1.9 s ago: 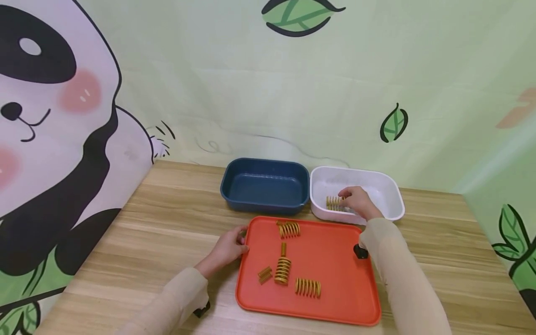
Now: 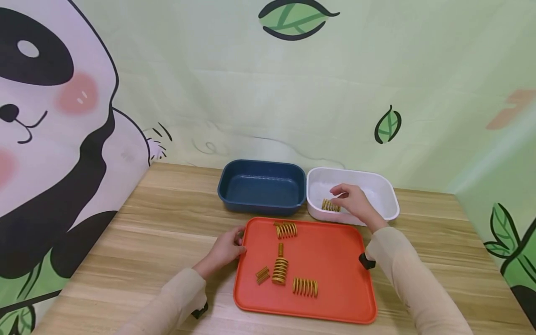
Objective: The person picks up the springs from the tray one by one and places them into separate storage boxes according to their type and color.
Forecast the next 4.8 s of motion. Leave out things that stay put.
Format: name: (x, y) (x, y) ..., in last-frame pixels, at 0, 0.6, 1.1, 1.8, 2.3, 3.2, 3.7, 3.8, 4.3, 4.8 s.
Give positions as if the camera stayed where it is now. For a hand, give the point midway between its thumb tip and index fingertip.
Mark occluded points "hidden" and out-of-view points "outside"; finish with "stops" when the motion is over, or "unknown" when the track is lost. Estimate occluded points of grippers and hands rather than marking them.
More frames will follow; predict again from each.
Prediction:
right hand: (323, 194) (315, 198) (308, 203) (297, 215) (290, 221) (284, 224) stops

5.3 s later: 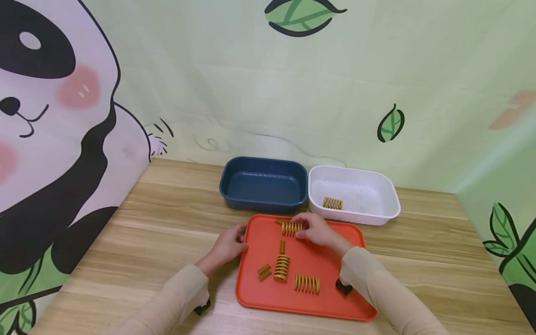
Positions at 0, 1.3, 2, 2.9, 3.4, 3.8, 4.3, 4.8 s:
large yellow coil spring: (292, 229) (301, 215) (310, 204) (327, 197) (335, 196) (339, 197) (342, 199) (345, 199)
right hand: (288, 223) (297, 212) (306, 202) (322, 195) (330, 194) (333, 195) (336, 197) (339, 197)

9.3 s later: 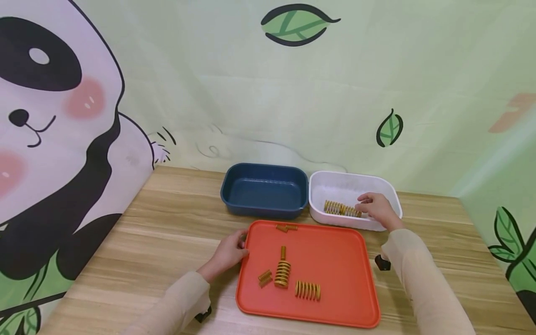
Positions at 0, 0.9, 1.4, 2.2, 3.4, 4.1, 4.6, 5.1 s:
right hand: (347, 200) (342, 195) (337, 195) (328, 197) (315, 212) (303, 222) (298, 224) (294, 224)

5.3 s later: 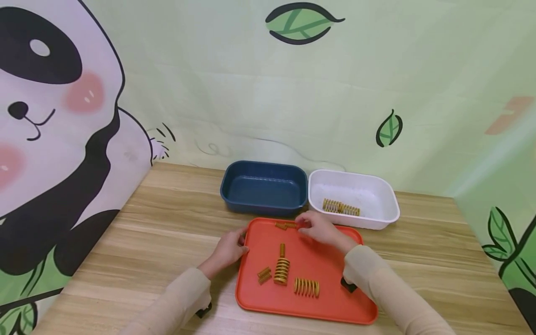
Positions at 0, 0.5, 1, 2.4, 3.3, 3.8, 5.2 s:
small thin yellow spring: (291, 225) (291, 225) (292, 226) (287, 228) (285, 224) (285, 220) (283, 204)
right hand: (291, 222) (289, 223) (287, 222) (284, 224) (283, 221) (282, 218) (281, 202)

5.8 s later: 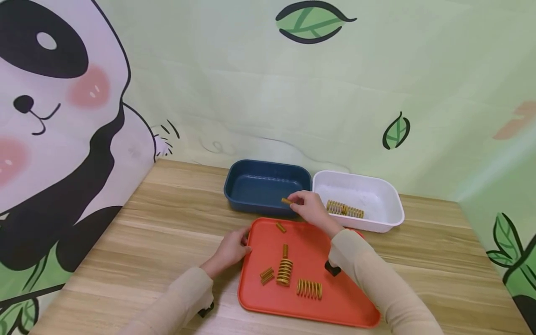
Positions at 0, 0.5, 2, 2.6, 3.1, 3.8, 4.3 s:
small thin yellow spring: (286, 201) (285, 197) (279, 193) (276, 194) (276, 195) (276, 200) (277, 200)
right hand: (284, 200) (282, 196) (276, 192) stops

